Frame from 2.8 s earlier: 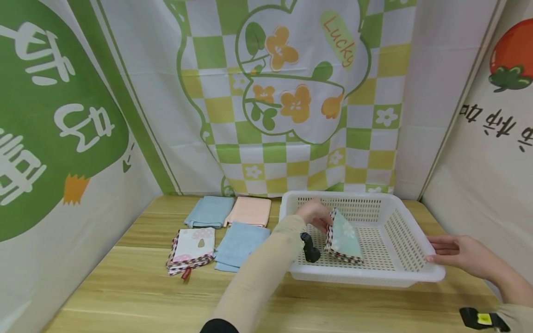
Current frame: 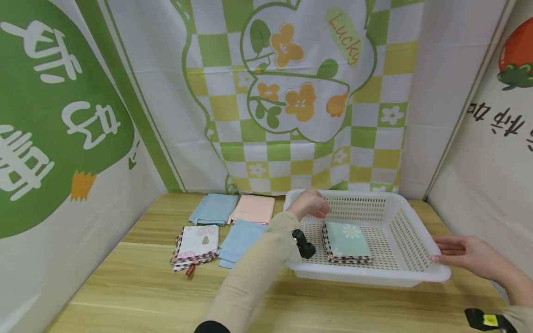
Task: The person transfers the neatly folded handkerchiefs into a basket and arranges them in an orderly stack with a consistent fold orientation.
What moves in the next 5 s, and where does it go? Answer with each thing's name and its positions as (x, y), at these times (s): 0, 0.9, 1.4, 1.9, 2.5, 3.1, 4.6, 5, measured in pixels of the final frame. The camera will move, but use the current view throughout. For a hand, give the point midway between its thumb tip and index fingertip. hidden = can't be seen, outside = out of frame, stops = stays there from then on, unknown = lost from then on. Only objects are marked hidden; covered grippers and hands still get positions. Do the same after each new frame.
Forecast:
left hand: (322, 209) (320, 201) (312, 198) (304, 196) (290, 197) (276, 199) (236, 207) (228, 210)

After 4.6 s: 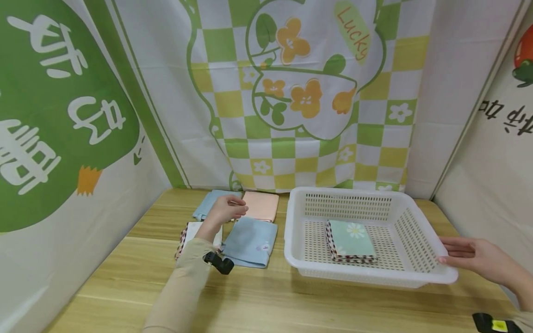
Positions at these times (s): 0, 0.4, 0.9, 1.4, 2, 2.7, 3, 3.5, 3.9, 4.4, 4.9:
left hand: (240, 204) (232, 207) (219, 212) (208, 216) (196, 222) (183, 227) (180, 228) (178, 231) (179, 231) (181, 233) (182, 234)

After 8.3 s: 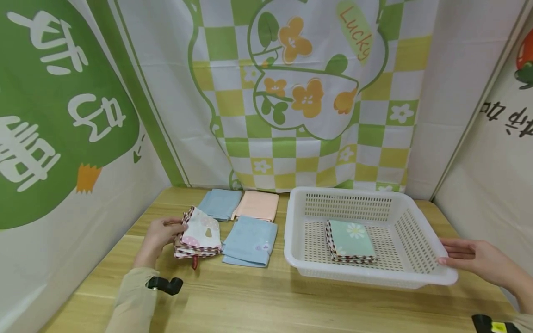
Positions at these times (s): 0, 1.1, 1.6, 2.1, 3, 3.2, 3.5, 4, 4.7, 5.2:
white and pink handkerchief with checked trim: (199, 232) (198, 227) (199, 225) (203, 222) (212, 214) (215, 212) (218, 211) (224, 208) (235, 202) (242, 197)
left hand: (181, 221) (182, 214) (183, 213) (185, 210) (194, 204) (196, 203) (199, 201) (206, 198) (216, 191) (223, 187)

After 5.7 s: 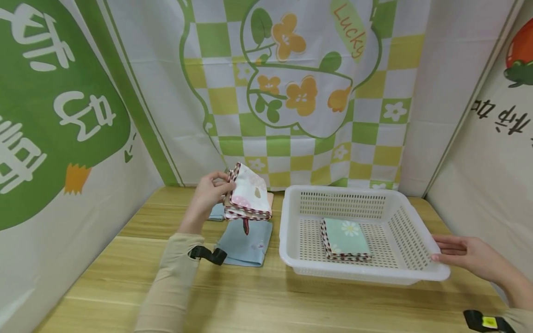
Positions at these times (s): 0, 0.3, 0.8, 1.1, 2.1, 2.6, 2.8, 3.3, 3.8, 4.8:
white and pink handkerchief with checked trim: (248, 193) (254, 192) (266, 191) (272, 191) (292, 195) (303, 197) (305, 198) (313, 199) (319, 200) (330, 204)
left hand: (227, 183) (234, 181) (245, 180) (252, 179) (274, 181) (283, 184) (287, 184) (294, 186) (300, 187) (311, 189)

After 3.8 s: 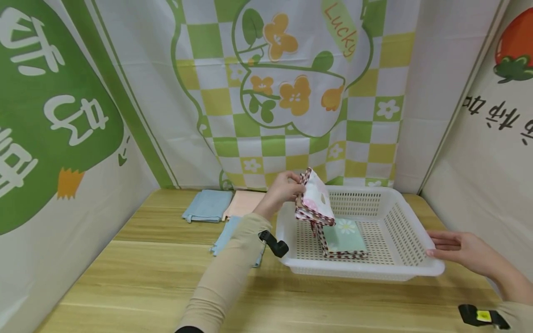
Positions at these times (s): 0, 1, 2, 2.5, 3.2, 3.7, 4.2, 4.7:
white and pink handkerchief with checked trim: (315, 199) (325, 203) (340, 209) (345, 213) (349, 221) (349, 226) stops
left hand: (295, 186) (306, 189) (322, 195) (328, 197) (332, 206) (331, 211) (328, 215) (332, 213)

